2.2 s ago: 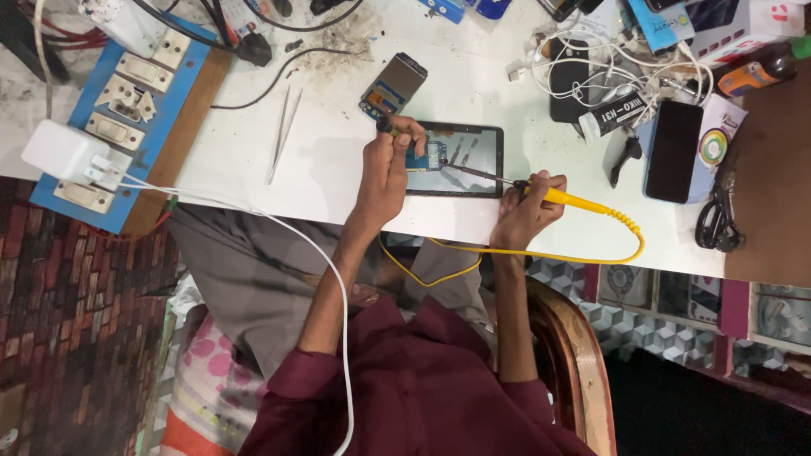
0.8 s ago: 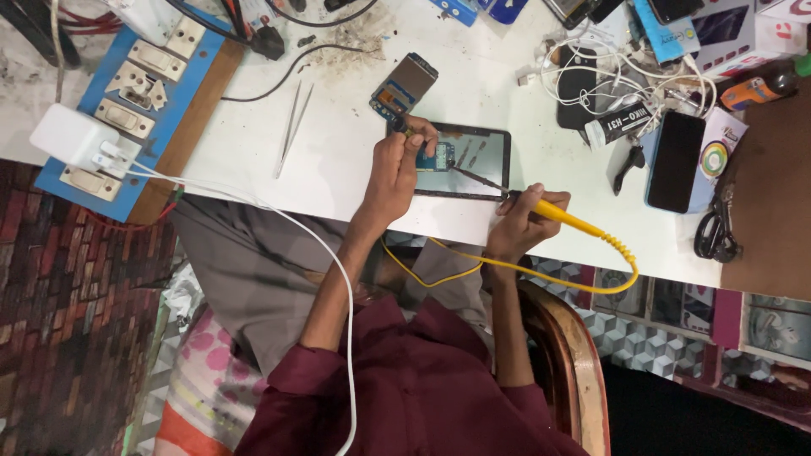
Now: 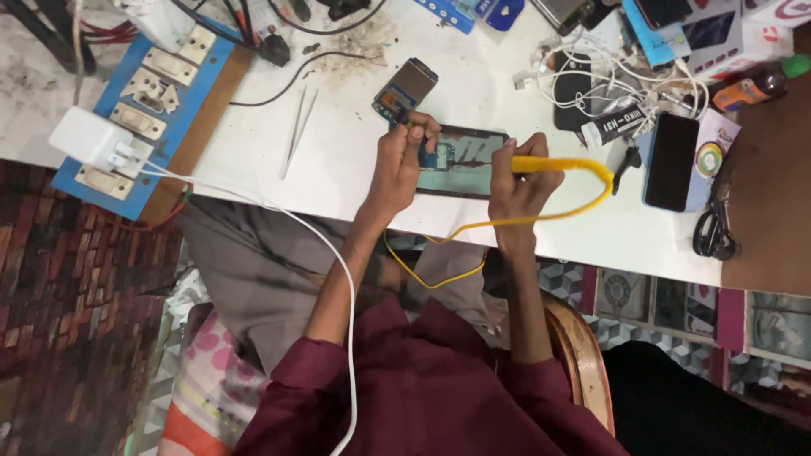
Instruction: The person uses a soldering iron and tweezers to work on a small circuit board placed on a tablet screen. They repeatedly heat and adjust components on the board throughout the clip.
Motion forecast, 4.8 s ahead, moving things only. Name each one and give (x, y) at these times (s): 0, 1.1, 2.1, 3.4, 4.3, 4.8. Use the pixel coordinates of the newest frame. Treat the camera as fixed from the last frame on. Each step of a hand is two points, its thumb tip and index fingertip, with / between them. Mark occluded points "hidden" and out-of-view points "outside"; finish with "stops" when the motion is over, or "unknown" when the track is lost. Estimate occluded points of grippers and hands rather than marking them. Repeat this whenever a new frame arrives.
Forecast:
yellow soldering iron: (522, 165) (542, 163) (556, 189) (545, 195) (544, 199) (548, 182)
left hand: (418, 124)/(434, 132) (426, 126)/(438, 137) (426, 120)/(439, 129) (436, 129)/(449, 139) (431, 134)/(447, 143) (433, 136)/(448, 141)
right hand: (505, 139)/(510, 168) (528, 144)/(527, 171) (555, 171)/(542, 182) (537, 176)/(529, 192) (539, 183)/(527, 196) (541, 167)/(532, 185)

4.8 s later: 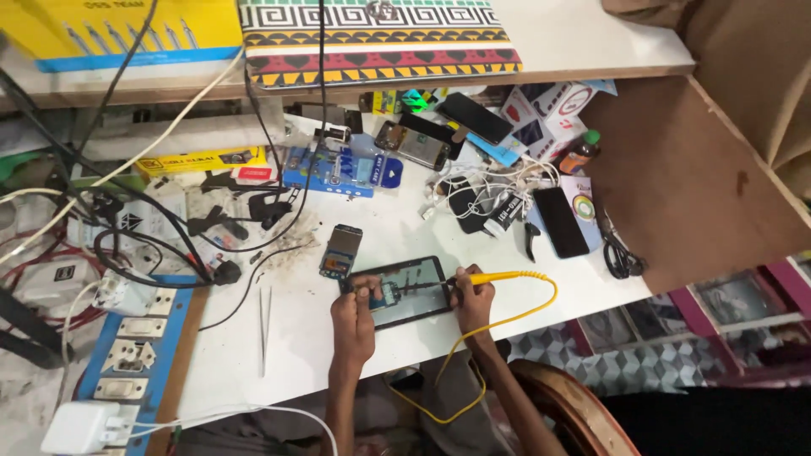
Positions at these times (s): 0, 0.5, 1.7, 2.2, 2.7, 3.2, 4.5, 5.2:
yellow soldering iron: (471, 279) (471, 290) (477, 287) (471, 287) (464, 287) (464, 285) (472, 287) (464, 298)
small black and green screwdriver: (351, 286) (347, 281) (340, 280) stops
left hand: (363, 285)/(378, 282) (360, 278)/(373, 277) (354, 278)/(365, 275) stops
right hand: (460, 270)/(461, 286) (456, 277)/(460, 293) (470, 284)/(460, 284) (462, 285)/(469, 272) (450, 279)/(453, 282) (455, 277)/(452, 280) (464, 275)/(464, 288) (452, 287)/(460, 297)

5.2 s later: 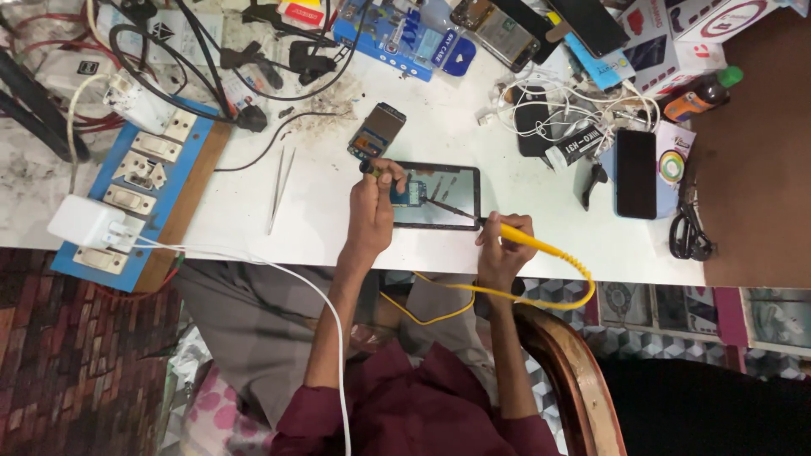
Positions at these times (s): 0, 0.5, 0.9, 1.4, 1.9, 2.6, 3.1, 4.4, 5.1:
yellow soldering iron: (502, 229) (510, 207) (510, 208) (506, 211) (513, 206) (525, 215) (523, 210) (510, 209) (505, 216)
right hand: (492, 214)/(497, 227) (511, 189)/(503, 205) (502, 191)/(496, 206) (499, 193)/(496, 206) (500, 200)/(505, 195) (538, 202)/(524, 213) (531, 200)/(510, 197) (504, 194)/(500, 204) (498, 201)/(498, 215)

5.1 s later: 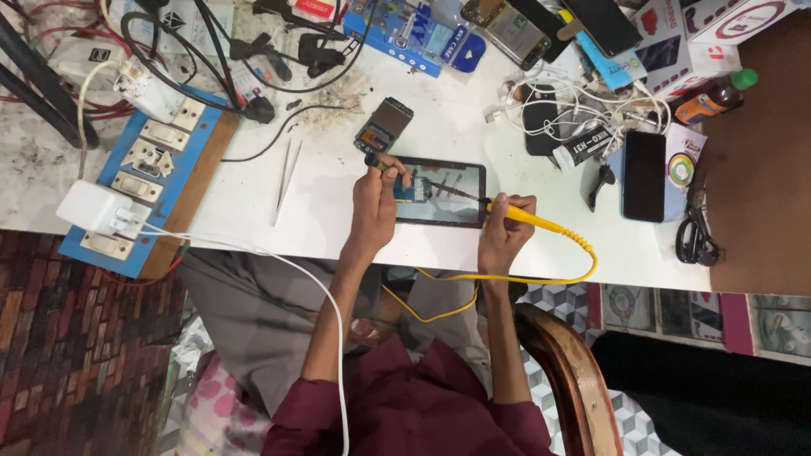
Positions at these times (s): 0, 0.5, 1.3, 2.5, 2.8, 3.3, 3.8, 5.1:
yellow soldering iron: (509, 212) (515, 208) (514, 208) (513, 208) (509, 205) (498, 201) (479, 213) (524, 214)
right hand: (503, 197)/(503, 211) (514, 193)/(511, 206) (510, 192)/(506, 208) (505, 191)/(502, 206) (503, 189)/(500, 199) (484, 191)/(492, 193) (462, 202)/(472, 209) (527, 198)/(518, 213)

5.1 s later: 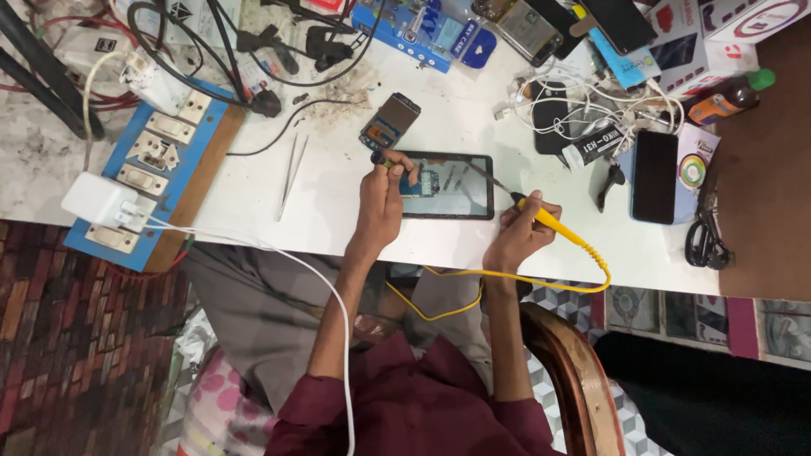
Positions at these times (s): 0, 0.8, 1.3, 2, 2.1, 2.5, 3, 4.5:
right hand: (538, 195)/(529, 210) (516, 190)/(519, 210) stops

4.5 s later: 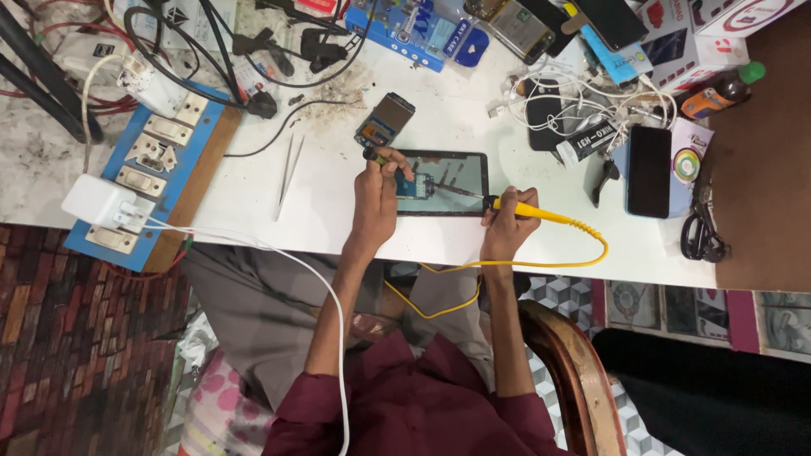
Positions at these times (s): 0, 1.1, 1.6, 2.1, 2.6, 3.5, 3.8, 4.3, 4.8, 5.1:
yellow soldering iron: (514, 206) (512, 208) (525, 200) (531, 202) (521, 203) (505, 200) stops
right hand: (513, 186)/(509, 206) (502, 187)/(504, 205) (534, 192)/(516, 179) (521, 192)/(519, 185) (509, 185)/(510, 194) (488, 184)/(494, 192) stops

